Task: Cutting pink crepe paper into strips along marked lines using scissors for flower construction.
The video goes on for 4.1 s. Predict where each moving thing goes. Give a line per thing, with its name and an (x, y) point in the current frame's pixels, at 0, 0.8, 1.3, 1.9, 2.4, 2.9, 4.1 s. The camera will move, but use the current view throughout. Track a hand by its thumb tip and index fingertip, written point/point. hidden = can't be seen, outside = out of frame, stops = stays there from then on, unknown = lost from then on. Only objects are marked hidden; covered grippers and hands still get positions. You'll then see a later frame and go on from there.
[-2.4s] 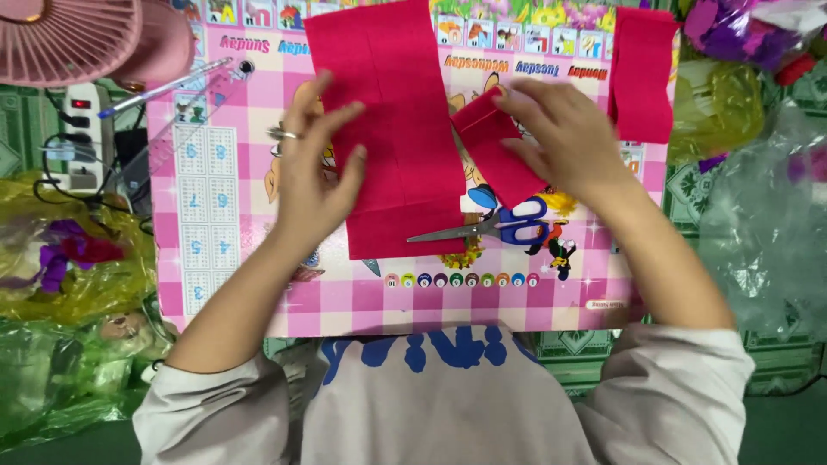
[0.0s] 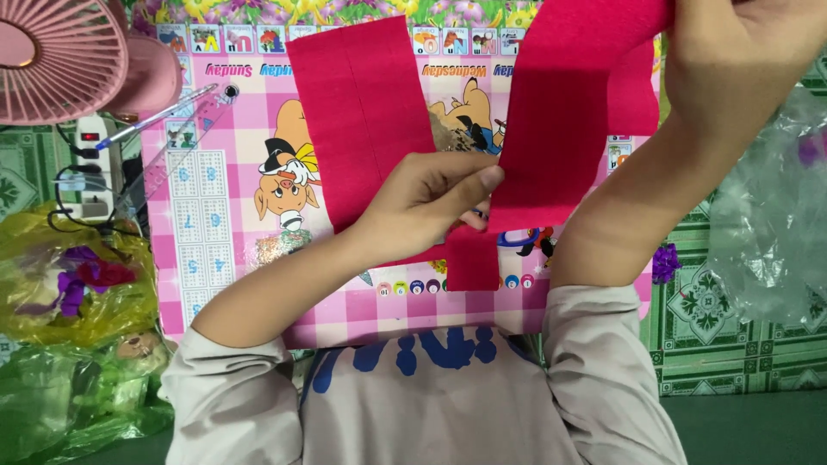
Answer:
narrow pink crepe paper strip: (556, 123) (575, 117) (563, 124) (488, 174) (427, 188) (381, 210) (371, 218)
blue-handled scissors: (512, 240) (512, 240) (512, 240) (512, 240) (512, 240) (510, 232) (421, 254)
left hand: (497, 176)/(508, 183) (497, 193)/(493, 172) (514, 215)/(536, 200) (515, 274)/(529, 248) (455, 210)/(440, 144) (383, 238)/(379, 212) (415, 264)/(386, 226)
right hand: outside/(756, 22) outside/(735, 16) unknown

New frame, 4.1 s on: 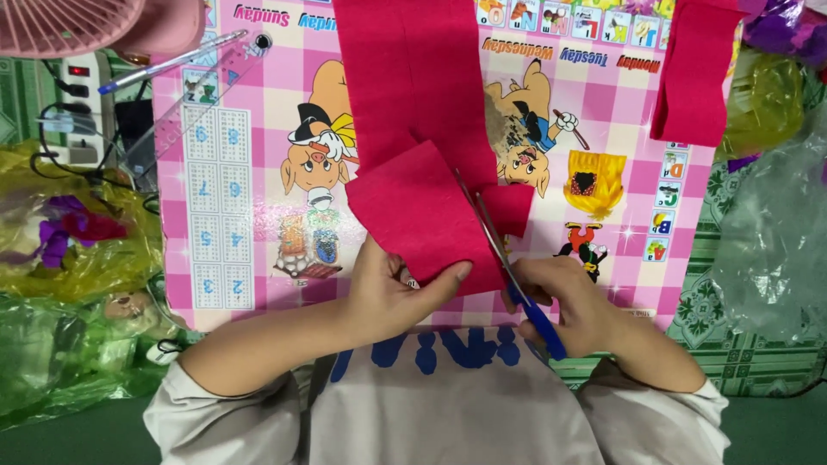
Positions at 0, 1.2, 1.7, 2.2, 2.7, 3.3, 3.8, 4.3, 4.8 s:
blue-handled scissors: (508, 274) (506, 272) (503, 270) (502, 267) (499, 262) (501, 258) (501, 255) (522, 261) (515, 261)
left hand: (470, 269)/(443, 225) (469, 263)/(439, 214) (475, 267)/(445, 219) (474, 266)/(444, 220) (471, 265)/(444, 218) (468, 259)/(442, 211) (465, 257)/(436, 210) (469, 262)/(441, 206) (472, 284)/(450, 232)
right hand: (508, 336)/(515, 306) (501, 329)/(515, 306) (499, 328)/(513, 308) (492, 319)/(519, 309) (490, 313)/(522, 306) (499, 305)/(530, 306) (498, 305)/(522, 309) (540, 328)/(514, 304) (529, 323)/(526, 310)

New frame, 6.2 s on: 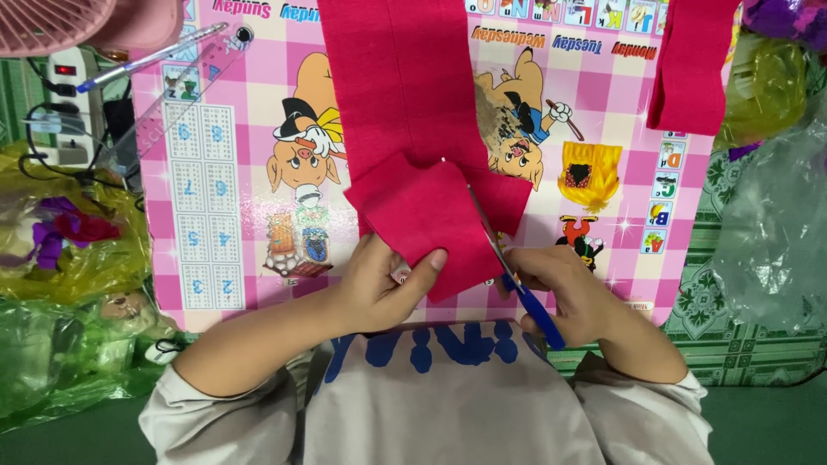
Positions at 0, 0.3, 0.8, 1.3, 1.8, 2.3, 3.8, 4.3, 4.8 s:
narrow pink crepe paper strip: (426, 226) (434, 222) (436, 217) (433, 210) (432, 210) (432, 210) (450, 220) (458, 227) (450, 246)
blue-handled scissors: (505, 265) (505, 264) (505, 263) (505, 262) (504, 259) (502, 256) (599, 198) (588, 187) (647, 151)
left hand: (431, 254)/(441, 239) (439, 263)/(449, 241) (442, 269)/(453, 244) (448, 266)/(454, 234) (443, 265)/(450, 237) (441, 262)/(448, 233) (460, 263)/(468, 231) (441, 277)/(453, 192) (442, 260)/(469, 209)
right hand: (509, 328)/(506, 295) (511, 331)/(504, 296) (509, 329)/(509, 297) (507, 328)/(511, 297) (502, 320)/(507, 298) (497, 310)/(513, 296) (546, 299)/(522, 229) (513, 267)/(520, 243) (607, 208)/(573, 195)

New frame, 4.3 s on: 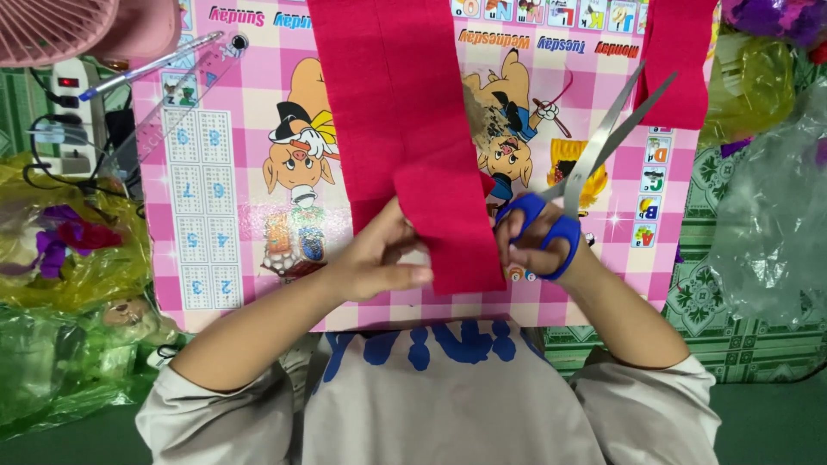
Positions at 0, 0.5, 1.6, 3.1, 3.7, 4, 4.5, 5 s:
narrow pink crepe paper strip: (450, 222) (442, 239) (476, 227) (421, 195) stops
blue-handled scissors: (576, 181) (631, 143) (629, 222) (508, 259) (507, 254) (505, 251) stops
left hand: (433, 269)/(443, 187) (434, 253)/(459, 202) (509, 314)/(519, 278) (461, 261)/(450, 231) (464, 257)/(451, 225) (463, 256)/(450, 222) (465, 262)/(458, 220) (467, 258)/(458, 218)
right hand: (506, 261)/(512, 238) (594, 200)/(562, 188) (521, 256)/(545, 219) (522, 324)/(510, 293) (517, 319)/(512, 290) (518, 318)/(514, 290) (513, 317)/(526, 291) (511, 313)/(529, 296)

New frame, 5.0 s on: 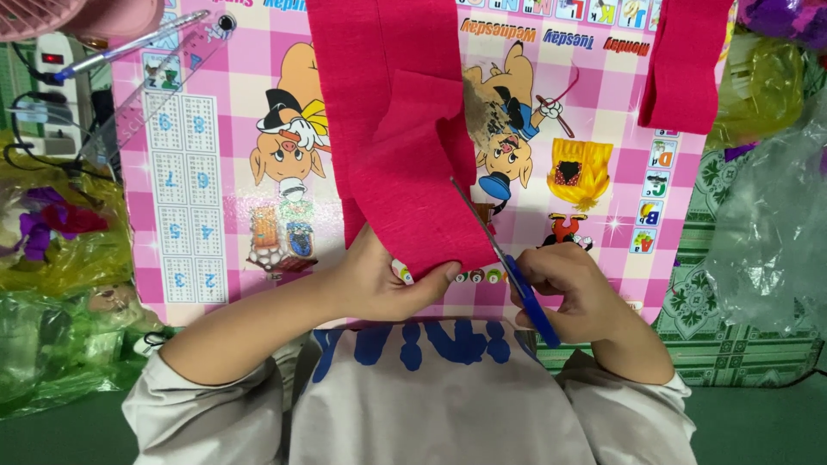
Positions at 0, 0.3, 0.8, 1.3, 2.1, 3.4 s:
narrow pink crepe paper strip: (413, 194) (413, 194) (413, 194) (412, 191) (418, 202) (62, 274)
blue-handled scissors: (498, 251) (497, 249) (497, 248) (495, 243) (539, 240) (541, 247)
left hand: (459, 262)/(450, 221) (463, 265)/(454, 222) (463, 264)/(453, 220) (461, 259)/(458, 227) (439, 263)/(437, 225) (112, 305)/outside
right hand: (502, 320)/(522, 302) (503, 321)/(520, 302) (498, 311)/(521, 303) (501, 300)/(529, 299) (580, 312)/(516, 281) (465, 171)/(446, 170)

